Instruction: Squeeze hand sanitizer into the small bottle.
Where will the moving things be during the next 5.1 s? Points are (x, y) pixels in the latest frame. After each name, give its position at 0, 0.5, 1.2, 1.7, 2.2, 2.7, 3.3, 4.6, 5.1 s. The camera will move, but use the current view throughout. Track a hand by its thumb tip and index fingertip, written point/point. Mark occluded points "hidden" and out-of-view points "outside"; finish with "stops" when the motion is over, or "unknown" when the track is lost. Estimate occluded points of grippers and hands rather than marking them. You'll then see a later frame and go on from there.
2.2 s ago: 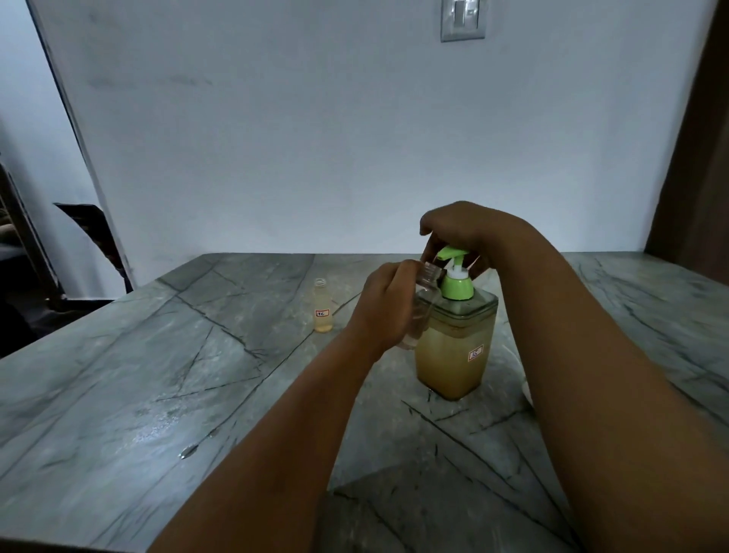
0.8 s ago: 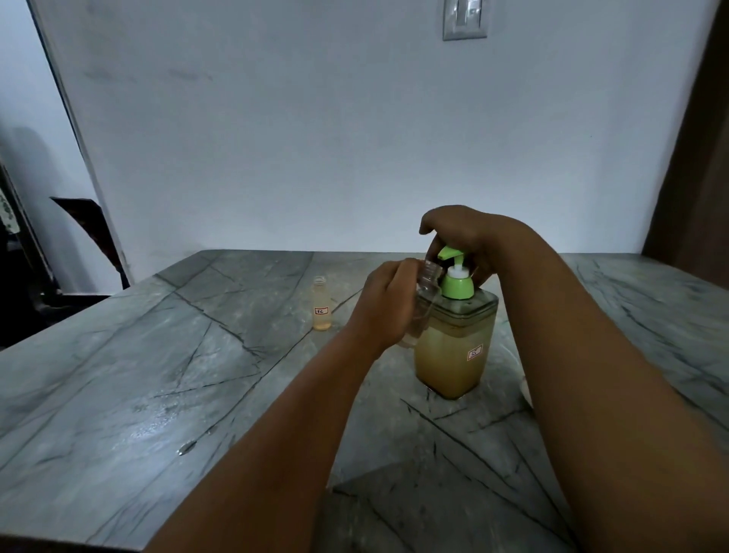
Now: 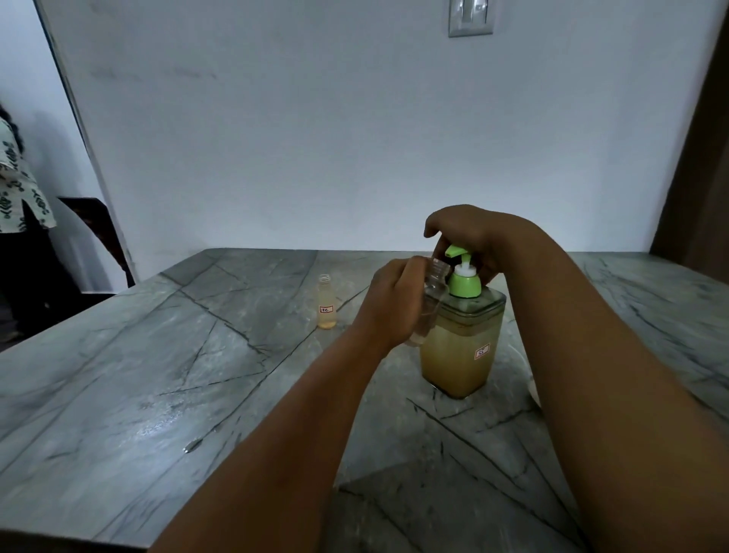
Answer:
right hand: (428, 231)/(433, 252) (428, 232)/(436, 253) (428, 228)/(432, 255) (431, 242)/(437, 251) (429, 238)/(437, 256) (425, 229)/(433, 258) (422, 231)/(436, 258) (422, 239)/(432, 259) (425, 251)/(431, 263)

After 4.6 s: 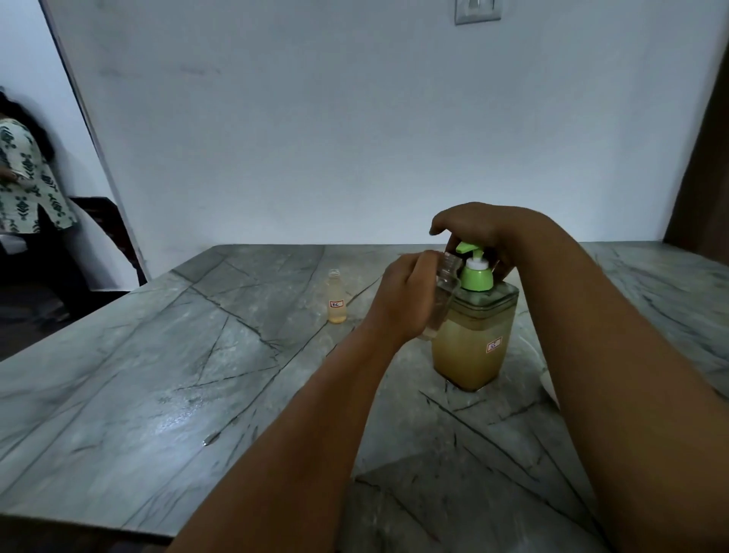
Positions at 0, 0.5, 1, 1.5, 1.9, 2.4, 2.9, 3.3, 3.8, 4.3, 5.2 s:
right hand: (432, 233)/(442, 252) (436, 245)/(442, 256) (454, 238)/(460, 256) (460, 240)/(464, 242) (463, 241)/(465, 245) (456, 224)/(456, 240) (451, 223)/(457, 243) (437, 250)/(448, 262) (440, 238)/(455, 254) (441, 228)/(453, 250) (438, 246)/(450, 256)

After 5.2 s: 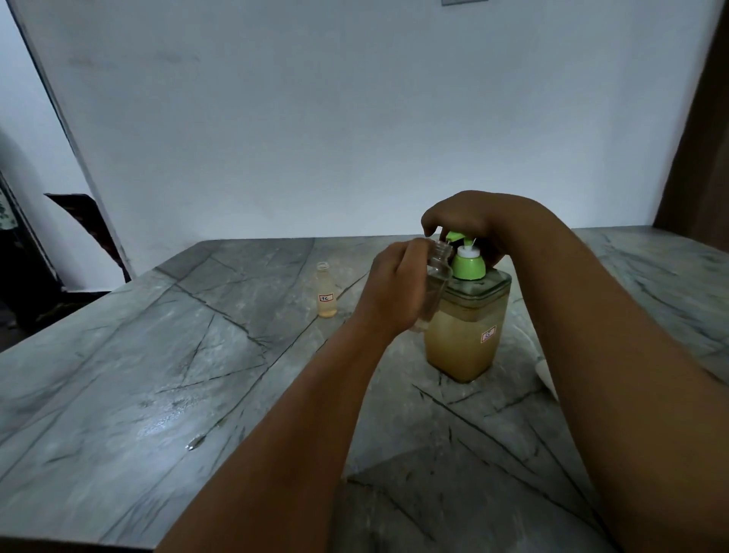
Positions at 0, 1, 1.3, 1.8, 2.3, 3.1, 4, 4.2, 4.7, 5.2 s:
left hand: (424, 243)/(438, 270) (422, 239)/(446, 264) (423, 237)/(453, 259) (422, 240)/(435, 267) (417, 241)/(435, 267) (419, 244)/(437, 266) (421, 244)/(444, 267) (420, 244)/(448, 264) (420, 244)/(441, 270) (419, 242)/(443, 264)
right hand: (428, 234)/(441, 244) (436, 233)/(441, 241) (431, 209)/(448, 240) (444, 236)/(450, 246) (432, 233)/(447, 246) (434, 238)/(444, 248) (443, 236)/(450, 239) (438, 212)/(443, 247) (441, 232)/(448, 238) (433, 226)/(441, 237)

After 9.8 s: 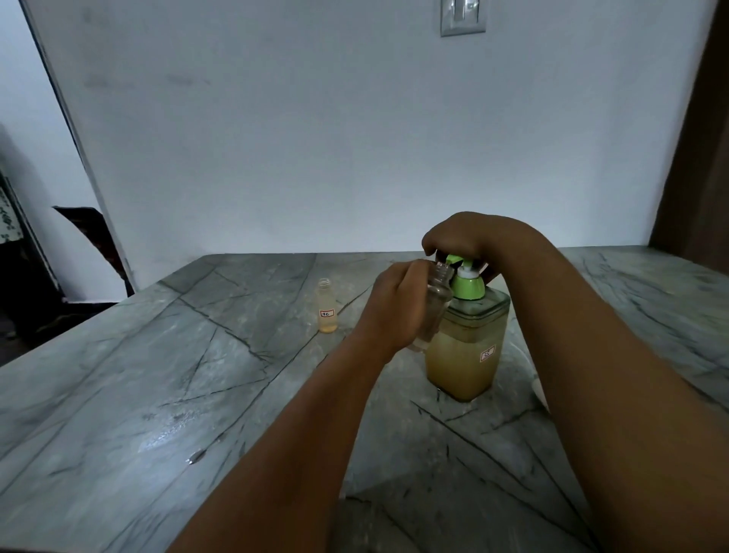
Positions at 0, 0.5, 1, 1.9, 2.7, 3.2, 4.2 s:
right hand: (432, 252)/(439, 263) (426, 234)/(441, 261) (428, 226)/(438, 254) (441, 250)/(447, 262) (436, 253)/(447, 267) (423, 230)/(442, 269) (429, 238)/(440, 262)

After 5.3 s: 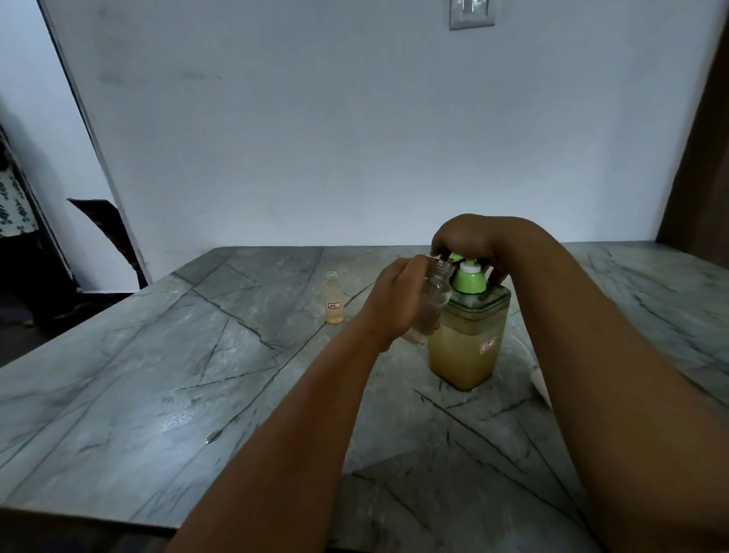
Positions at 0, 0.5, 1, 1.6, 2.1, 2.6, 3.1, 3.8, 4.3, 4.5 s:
right hand: (436, 253)/(442, 265) (437, 227)/(450, 259) (449, 237)/(457, 249) (447, 227)/(452, 245) (449, 227)/(452, 241) (439, 240)/(448, 256) (439, 253)/(447, 262) (427, 219)/(444, 243) (426, 226)/(440, 253) (428, 242)/(438, 257)

